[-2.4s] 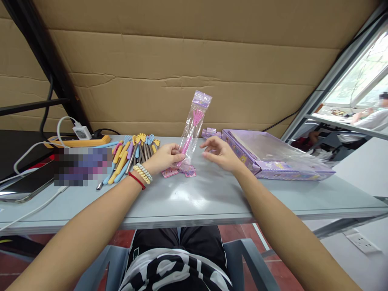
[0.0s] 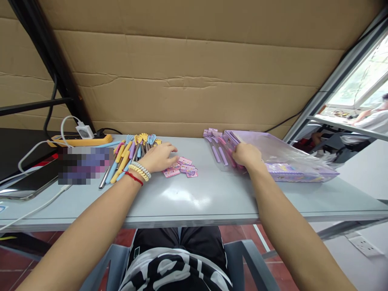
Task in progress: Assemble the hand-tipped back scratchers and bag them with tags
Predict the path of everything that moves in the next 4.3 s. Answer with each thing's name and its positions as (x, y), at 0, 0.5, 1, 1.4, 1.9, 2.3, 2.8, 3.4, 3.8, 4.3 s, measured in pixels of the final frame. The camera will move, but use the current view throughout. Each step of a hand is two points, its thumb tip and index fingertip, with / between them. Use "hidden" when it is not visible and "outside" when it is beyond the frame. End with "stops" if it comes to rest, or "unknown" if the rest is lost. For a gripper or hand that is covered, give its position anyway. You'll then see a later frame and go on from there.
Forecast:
yellow-tipped telescopic back scratcher: hidden hidden hidden hidden hidden hidden hidden (145, 141) (170, 147) (188, 149)
left hand: (179, 157)/(176, 153) (177, 158)/(175, 154) (178, 159)/(176, 155) (177, 156)/(176, 154) (174, 157)/(174, 156) (176, 164)/(176, 164) (152, 147)/(144, 149) (151, 145)/(148, 150) (172, 147)/(168, 154) (178, 156)/(174, 160)
right hand: (233, 151)/(236, 157) (232, 148)/(233, 147) (236, 150)/(236, 148) (232, 147)/(234, 147) (198, 152)/(198, 149) (183, 159)/(185, 155) (187, 163)/(190, 159) (189, 164)/(191, 160) (190, 155)/(188, 145) (191, 153)/(192, 146)

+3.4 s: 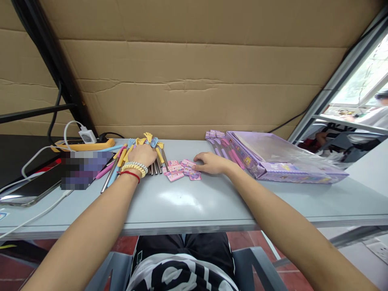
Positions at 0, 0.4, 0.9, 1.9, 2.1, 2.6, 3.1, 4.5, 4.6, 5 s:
yellow-tipped telescopic back scratcher: (147, 144) (172, 149) (191, 151) (187, 146) (187, 148) (190, 153) (186, 132) (182, 152) (187, 151) (190, 152)
left hand: (153, 148)/(150, 154) (174, 150)/(170, 156) (181, 159)/(176, 163) (172, 147)/(169, 153) (175, 150)/(173, 154) (190, 155)/(182, 157) (129, 126)/(125, 141) (174, 137)/(167, 150) (181, 143)/(172, 152) (178, 154)/(177, 156)
right hand: (192, 167)/(194, 163) (193, 157)/(190, 147) (194, 155)/(194, 149) (199, 147)/(201, 145) (194, 149)/(196, 148) (191, 156)/(199, 154) (243, 125)/(256, 138) (192, 145)/(207, 156) (194, 147)/(208, 157) (198, 152)/(209, 158)

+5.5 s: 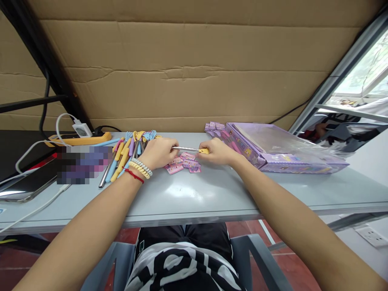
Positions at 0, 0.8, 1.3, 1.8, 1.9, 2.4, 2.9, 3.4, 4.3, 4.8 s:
yellow-tipped telescopic back scratcher: (188, 149) (190, 155) (191, 154) (188, 156) (188, 156) (190, 155) (195, 144) (196, 144) (199, 149) (200, 150)
yellow handle grip: hidden hidden hidden hidden hidden (129, 139) (160, 139) (162, 141) (168, 148) (170, 149)
left hand: (175, 149)/(176, 151) (178, 154)/(177, 156) (181, 155)/(180, 156) (129, 154)/(120, 154) (128, 157)/(122, 155) (137, 144)/(129, 142) (159, 140)/(162, 139) (168, 140)/(168, 142) (176, 147)/(165, 155) (176, 148)/(167, 155)
right hand: (197, 155)/(203, 157) (195, 160)/(198, 161) (196, 158)/(197, 159) (196, 159)/(196, 160) (197, 159)/(196, 160) (197, 158)/(197, 158) (201, 148)/(201, 147) (199, 151)/(208, 153) (205, 152)/(215, 156) (205, 154)/(215, 156)

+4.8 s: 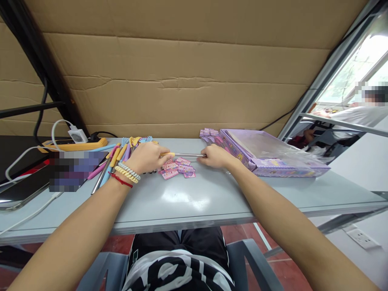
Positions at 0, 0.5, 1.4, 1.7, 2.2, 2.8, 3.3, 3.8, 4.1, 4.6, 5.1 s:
yellow-tipped telescopic back scratcher: (194, 155) (202, 144) (220, 142) (235, 131) (219, 127) (210, 137) (212, 142) (211, 145) (209, 148) (210, 150) (213, 147)
yellow handle grip: (165, 154) (174, 155) (191, 161) (210, 162) (207, 167) (206, 165) (207, 166) (207, 167) (206, 167) (206, 167) (208, 166)
left hand: (172, 154)/(163, 161) (181, 154)/(175, 162) (195, 166)/(193, 169) (210, 164)/(209, 170) (209, 163)/(210, 168) (206, 166)/(208, 169) stops
right hand: (199, 159)/(209, 162) (217, 140)/(219, 131) (265, 99)/(246, 116) (289, 81)/(254, 105) (234, 65)/(225, 79) (218, 86)/(214, 107) (222, 98)/(215, 113) (218, 108)/(213, 123) (211, 112)/(209, 126) (213, 119)/(213, 132) (221, 118)/(216, 131)

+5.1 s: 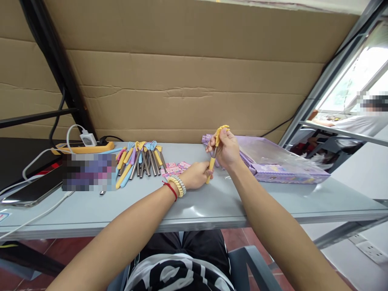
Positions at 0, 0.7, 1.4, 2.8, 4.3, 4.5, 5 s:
yellow-tipped telescopic back scratcher: (215, 152) (197, 150) (164, 156) (170, 161) (172, 161) (172, 161) (158, 149)
yellow handle grip: (210, 170) (186, 158) hidden hidden hidden hidden hidden
clear plastic sleeve with purple header: hidden hidden hidden hidden (288, 159) (283, 154) (208, 161)
left hand: (210, 171)/(211, 175) (200, 153)/(194, 158) (171, 155)/(169, 161) (173, 161)/(170, 167) (176, 162)/(172, 168) (177, 162)/(172, 168) (162, 148)/(159, 155)
right hand: (222, 126)/(218, 137) (203, 141)/(203, 148) (189, 171)/(191, 170) (242, 157)/(240, 155) (268, 138)/(268, 139) (264, 130)/(267, 129) (183, 183)/(177, 186)

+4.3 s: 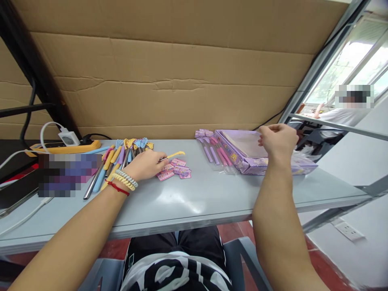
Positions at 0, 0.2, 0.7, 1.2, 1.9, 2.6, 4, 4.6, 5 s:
yellow-tipped telescopic back scratcher: (164, 158) (164, 158) (148, 146) (153, 150) (154, 152) (156, 152) (183, 132) (189, 130) (184, 132)
yellow handle grip: hidden hidden hidden hidden hidden hidden (109, 141) (93, 139) (83, 138)
clear plastic sleeve with purple header: (280, 151) (276, 146) (201, 158) (184, 174) (201, 158) (193, 162) stops
left hand: (168, 159)/(164, 166) (168, 160)/(164, 165) (152, 145)/(150, 153) (155, 150)/(153, 158) (156, 151)/(154, 159) (157, 153)/(156, 160) (142, 138)/(144, 140) (116, 132)/(120, 135) (120, 136)/(123, 137)
right hand: (260, 131)/(261, 132) (256, 123)/(259, 122) (175, 182)/(169, 184) (197, 169)/(189, 163) (206, 153)/(206, 153) (186, 161)/(186, 156) (233, 122)/(238, 129) (277, 127)/(277, 132) (266, 122)/(262, 130)

